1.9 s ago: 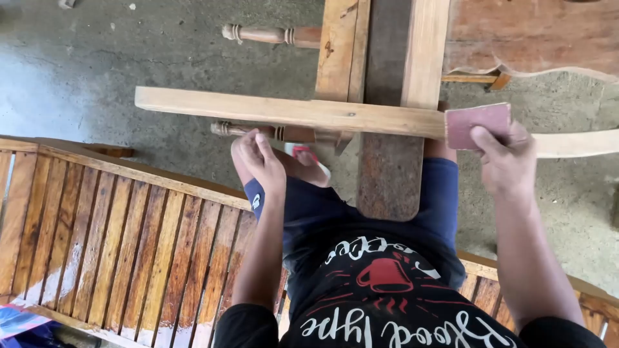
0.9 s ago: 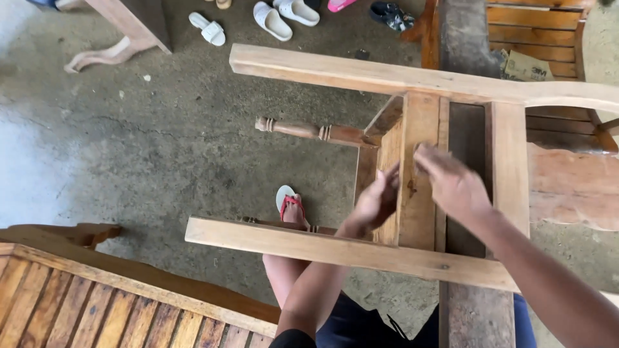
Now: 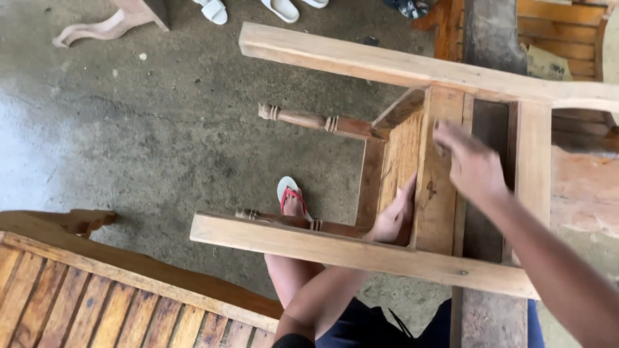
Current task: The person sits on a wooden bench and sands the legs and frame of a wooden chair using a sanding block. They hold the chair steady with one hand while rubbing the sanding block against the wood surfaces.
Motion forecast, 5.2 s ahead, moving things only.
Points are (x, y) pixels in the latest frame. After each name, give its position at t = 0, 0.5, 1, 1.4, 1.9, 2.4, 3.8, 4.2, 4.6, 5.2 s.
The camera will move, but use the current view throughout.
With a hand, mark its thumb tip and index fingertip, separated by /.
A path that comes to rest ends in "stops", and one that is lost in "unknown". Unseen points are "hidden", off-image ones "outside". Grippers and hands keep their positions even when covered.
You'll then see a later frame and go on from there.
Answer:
reddish sandpaper sanding block: (442, 137) (431, 186) (439, 150) (431, 201) (436, 149) (431, 186) (437, 127) (431, 150) (436, 111) (436, 97)
left hand: (399, 186)/(416, 171) (389, 183)/(415, 169) (391, 184)/(415, 169) (392, 188)/(412, 175) (390, 182)/(419, 171) (390, 186)/(417, 176) (396, 186)/(419, 179) (411, 198)/(408, 178) (420, 200)/(413, 180) (411, 200)/(410, 181)
right hand: (453, 145)/(429, 132) (441, 197)/(416, 180) (449, 161)/(430, 145) (442, 216)/(418, 193) (445, 215)/(421, 199) (443, 176)/(420, 165) (451, 132)/(430, 98) (432, 151)/(411, 146) (451, 112)/(428, 113) (447, 108)/(427, 101)

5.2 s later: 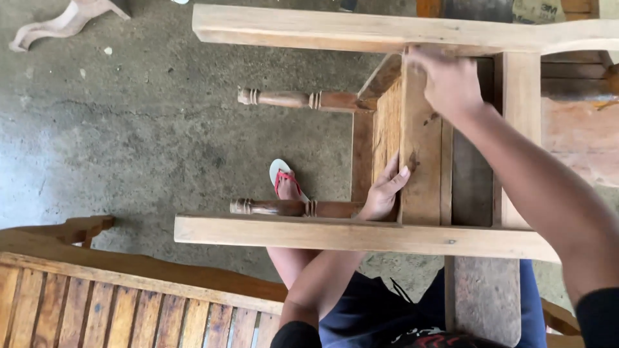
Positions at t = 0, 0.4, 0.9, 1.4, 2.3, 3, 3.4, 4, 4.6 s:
reddish sandpaper sanding block: (416, 56) (410, 87) (415, 54) (416, 93) (421, 102) (452, 65) (440, 74) (433, 96) (436, 106)
right hand: (429, 67)/(406, 62) (423, 92)/(398, 89) (431, 59)/(410, 58) (427, 86)/(411, 102) (441, 100)/(411, 94) (473, 75)/(443, 56) (466, 82)/(431, 70) (443, 101)/(417, 90) (454, 109)/(426, 100)

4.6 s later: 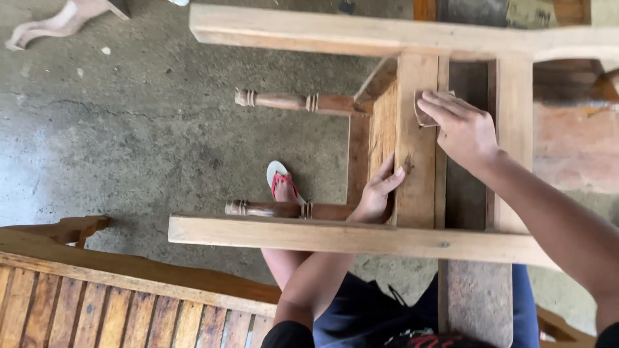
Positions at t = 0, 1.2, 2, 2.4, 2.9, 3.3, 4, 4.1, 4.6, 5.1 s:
reddish sandpaper sanding block: (430, 108) (424, 100) (431, 64) (425, 92) (428, 62) (408, 109) (450, 62) (454, 71) (398, 154) (412, 69)
left hand: (401, 169)/(399, 149) (395, 159)/(391, 151) (397, 166)/(393, 157) (394, 163)/(390, 155) (394, 164)/(388, 157) (396, 163)/(391, 152) (399, 163)/(394, 152) (400, 162)/(393, 152) (396, 161)/(399, 157) (393, 159)/(394, 137)
right hand: (448, 111)/(420, 103) (443, 107)/(415, 93) (452, 84)/(419, 62) (449, 95)/(421, 93) (461, 73)/(426, 72) (424, 107)/(402, 103) (449, 64)/(447, 61) (455, 71)/(455, 72) (403, 161)/(395, 141) (430, 77)/(408, 72)

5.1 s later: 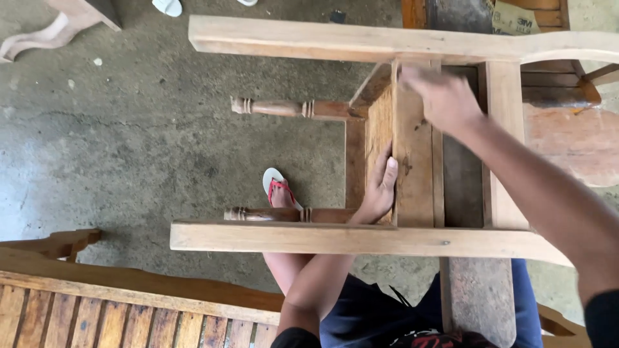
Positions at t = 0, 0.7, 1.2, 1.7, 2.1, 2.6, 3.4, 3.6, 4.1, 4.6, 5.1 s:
reddish sandpaper sanding block: (407, 75) (404, 99) (399, 84) (398, 63) (397, 85) (395, 63) (397, 83) (398, 99) (394, 61) (398, 86) (399, 91)
right hand: (425, 83)/(404, 78) (414, 104)/(398, 103) (406, 91)/(392, 82) (405, 67)/(395, 62) (402, 93)/(390, 82) (408, 67)/(395, 60) (411, 90)/(393, 77) (407, 106)/(391, 92) (402, 70)/(397, 68) (414, 94)/(396, 83) (411, 99)/(393, 84)

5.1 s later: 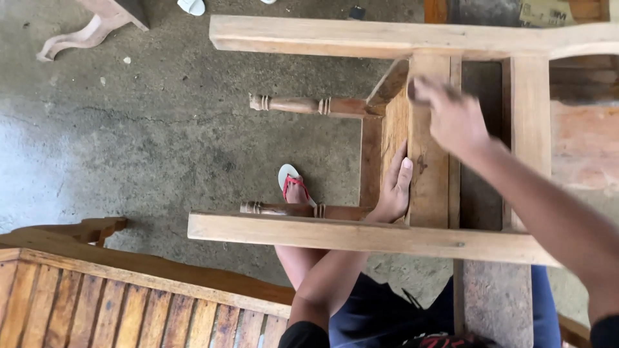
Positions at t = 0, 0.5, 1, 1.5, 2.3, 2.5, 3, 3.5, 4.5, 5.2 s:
reddish sandpaper sanding block: (417, 91) (413, 63) (412, 95) (415, 94) (437, 105) (427, 175) (442, 141) (445, 152) (426, 127) (441, 157)
left hand: (405, 162)/(407, 139) (403, 164)/(405, 142) (407, 164)/(408, 142) (406, 164)/(404, 143) (405, 155)/(409, 136) (401, 164)/(406, 149) (399, 169)/(406, 155) (380, 197)/(385, 187) (332, 198)/(345, 188) (366, 172)/(387, 155)
right hand: (429, 99)/(410, 84) (421, 72)/(413, 64) (436, 101)/(413, 87) (438, 103)/(417, 86) (446, 111)/(425, 103) (442, 106)/(418, 102) (467, 148)/(436, 134) (437, 153)/(442, 147) (426, 132)/(437, 125) (430, 161)/(453, 152)

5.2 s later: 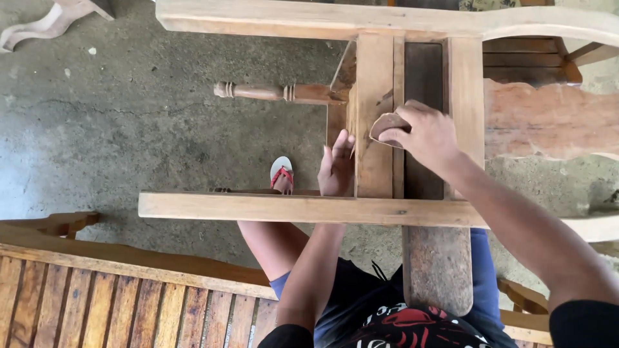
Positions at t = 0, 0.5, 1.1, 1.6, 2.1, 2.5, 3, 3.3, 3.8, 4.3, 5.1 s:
reddish sandpaper sanding block: (389, 130) (380, 143) (379, 154) (382, 156) (386, 163) (381, 171) (377, 170) (367, 155) (370, 156) (366, 166) (366, 173)
left hand: (325, 149)/(344, 132) (340, 143)/(361, 129) stops
right hand: (378, 133)/(400, 124) (373, 151)/(395, 145) (373, 159)/(390, 154) (375, 157)/(383, 162) (380, 163)/(393, 160) (376, 166)/(386, 172) (370, 175)/(374, 174) (362, 162)/(385, 158) (361, 163)/(393, 154) (360, 174)/(384, 167) (360, 165)/(385, 162)

